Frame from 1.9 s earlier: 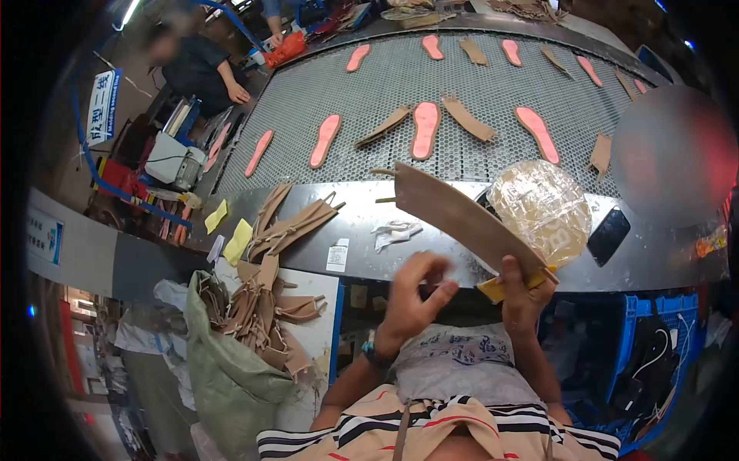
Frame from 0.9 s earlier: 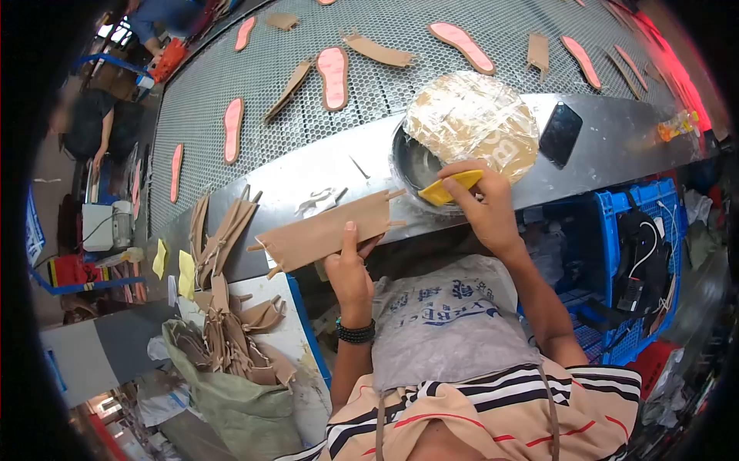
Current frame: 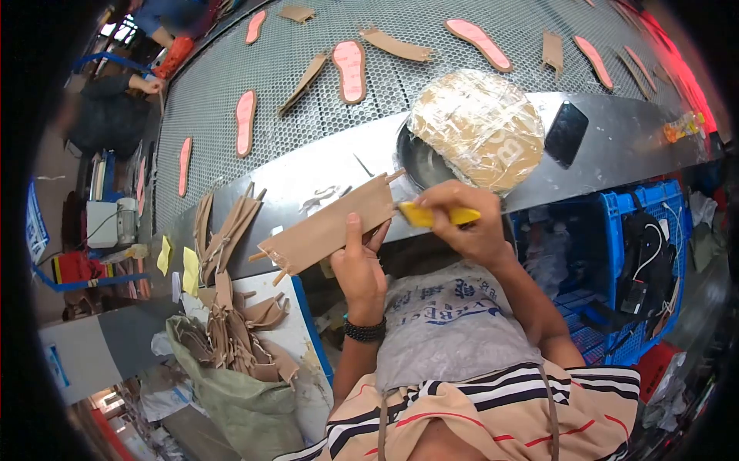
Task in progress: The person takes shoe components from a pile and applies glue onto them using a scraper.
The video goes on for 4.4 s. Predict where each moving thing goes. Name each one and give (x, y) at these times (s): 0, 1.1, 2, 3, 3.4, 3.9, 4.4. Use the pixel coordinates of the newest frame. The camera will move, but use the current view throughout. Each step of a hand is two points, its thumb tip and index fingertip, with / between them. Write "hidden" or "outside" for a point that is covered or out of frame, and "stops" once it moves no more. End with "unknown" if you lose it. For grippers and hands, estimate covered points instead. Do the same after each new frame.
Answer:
yellow glue scraper: (439, 214) (464, 205) (452, 180) (419, 194) (440, 187) (424, 190) (457, 169)
tan shoe strap: (329, 226) (206, 137) (257, 106) stops
tan shoe strap: hidden hidden (228, 267) (325, 231) (319, 223) (326, 227) (324, 229)
left hand: (351, 216)/(352, 206) (212, 153)/(223, 142) (231, 261)/(242, 245) (347, 222)/(350, 216) (337, 211)/(340, 203) (346, 211)/(347, 199) (341, 215)/(340, 202)
right hand: (434, 211)/(429, 202) (461, 198)/(457, 195) (454, 183)/(447, 174) (421, 198)/(417, 188) (437, 194)/(431, 183) (423, 182)/(421, 173) (445, 170)/(441, 157)

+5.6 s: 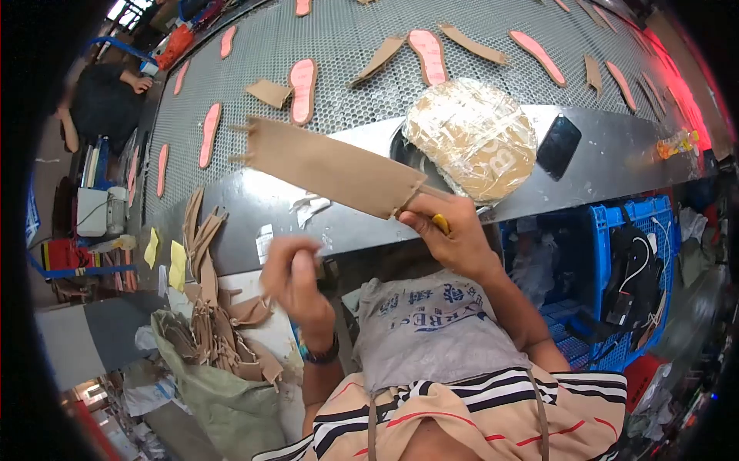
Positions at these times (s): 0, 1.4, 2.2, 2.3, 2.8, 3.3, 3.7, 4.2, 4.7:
yellow glue scraper: (440, 222) (384, 202) (338, 233) (345, 225) (366, 186) (327, 206) (374, 207) (393, 196) (369, 199)
tan shoe strap: (333, 168) (284, 239) (268, 239) (268, 239) (262, 235) (248, 221) (236, 165) (189, 135) (189, 135)
left hand: (310, 254)/(304, 233) (302, 229)/(298, 219) (286, 225)/(288, 214) (285, 223)/(289, 212) (280, 219)/(281, 207) (256, 205)/(260, 194) (239, 165)/(246, 162) (175, 184)/(171, 187) (138, 231)/(138, 235)
right hand: (400, 219)/(402, 215) (388, 197)/(388, 191) (346, 244)/(333, 238) (352, 227)/(342, 220) (357, 184)/(355, 173) (333, 200)/(328, 191) (378, 196)/(374, 193) (397, 184)/(391, 179) (375, 194)/(368, 185)

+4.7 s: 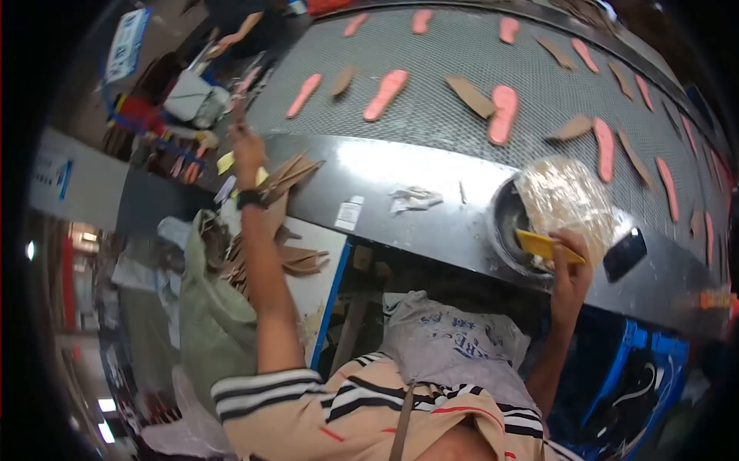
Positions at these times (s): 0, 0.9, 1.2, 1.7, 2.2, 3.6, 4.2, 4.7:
yellow glue scraper: (548, 247) (527, 241) (515, 248) (540, 247) (550, 230) (523, 239) (495, 237) (467, 233)
tan shoe strap: (240, 115) (432, 213) (460, 208) (481, 205) (488, 208) (400, 194) (392, 210) (387, 214)
left hand: (258, 135)/(253, 138) (440, 221)/(438, 214) (462, 214)/(459, 207) (480, 204)/(472, 193) (482, 205)/(474, 191) (409, 195)/(412, 184) (409, 213)/(408, 203) (409, 216)/(407, 209)
right hand: (555, 246)/(554, 236) (539, 238)/(537, 231) (520, 257)/(521, 246) (558, 246)/(560, 237) (557, 230)/(560, 220) (527, 241)/(526, 229) (498, 237)/(500, 230) (465, 242)/(468, 229)

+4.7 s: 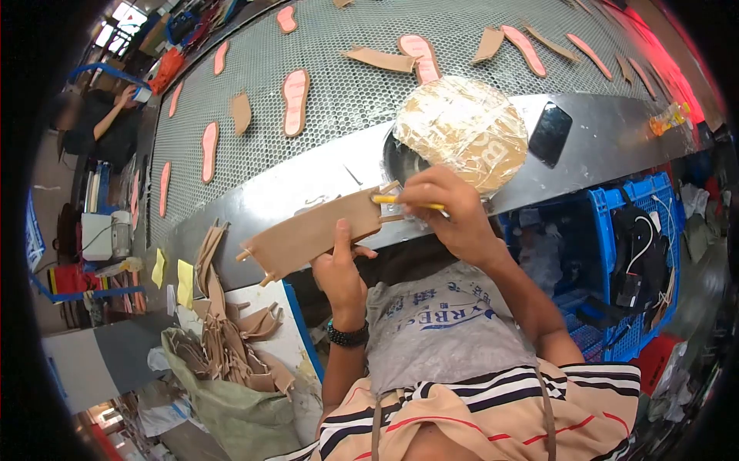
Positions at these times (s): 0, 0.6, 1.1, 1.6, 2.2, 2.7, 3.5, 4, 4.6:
yellow glue scraper: (406, 202) (405, 230) (393, 195) (430, 188) (442, 171) (455, 143) (447, 150) stops
tan shoe strap: (315, 233) (286, 233) (282, 239) (240, 227) (146, 194) (132, 279) stops
left hand: (341, 220)/(336, 214) (335, 214)/(329, 212) (331, 214)/(325, 211) (298, 206)/(303, 202) (179, 184)/(188, 177) (257, 267)/(249, 263) unknown
right hand: (409, 211)/(404, 197) (412, 238)/(400, 232) (394, 192)/(389, 185) (421, 184)/(416, 181) (442, 164)/(438, 152) (466, 126)/(470, 119) (526, 148)/(523, 151) (517, 145)/(515, 149) (520, 152)/(520, 156)

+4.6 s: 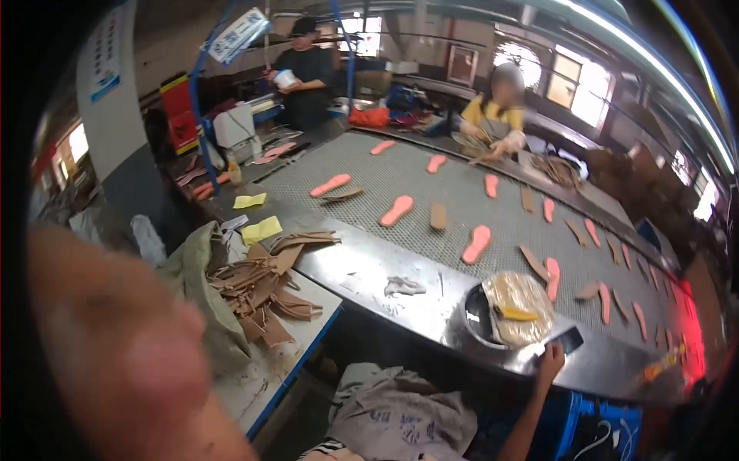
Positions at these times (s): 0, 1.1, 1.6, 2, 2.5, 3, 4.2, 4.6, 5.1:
right hand: (549, 347)/(547, 350) (529, 352)/(530, 342) (526, 349)/(528, 336) (528, 354)/(531, 351) (525, 351)/(529, 336) (527, 352)/(529, 339) stops

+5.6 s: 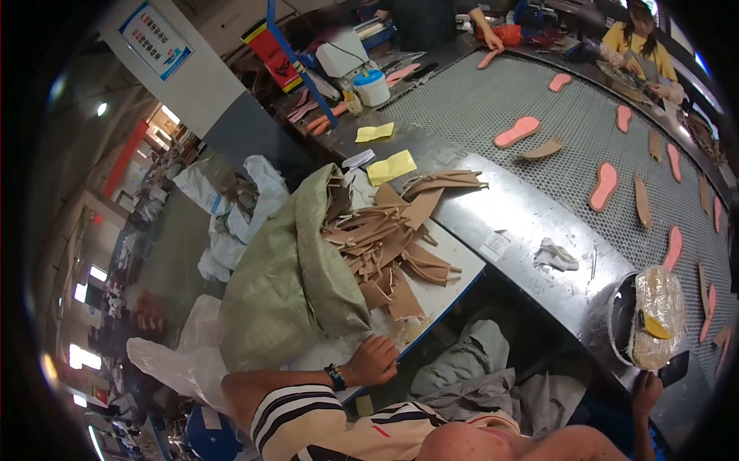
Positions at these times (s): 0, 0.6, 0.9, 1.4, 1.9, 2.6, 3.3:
left hand: (393, 364)/(393, 357) (394, 366)/(392, 359) (395, 365)/(393, 358) (395, 364)/(391, 361) (465, 336)/(455, 339) (408, 279)/(381, 278) unknown
right hand: (647, 371)/(646, 381) (648, 373)/(645, 384) (647, 374)/(645, 384) (648, 375)/(646, 386) (675, 413)/(682, 410) unknown

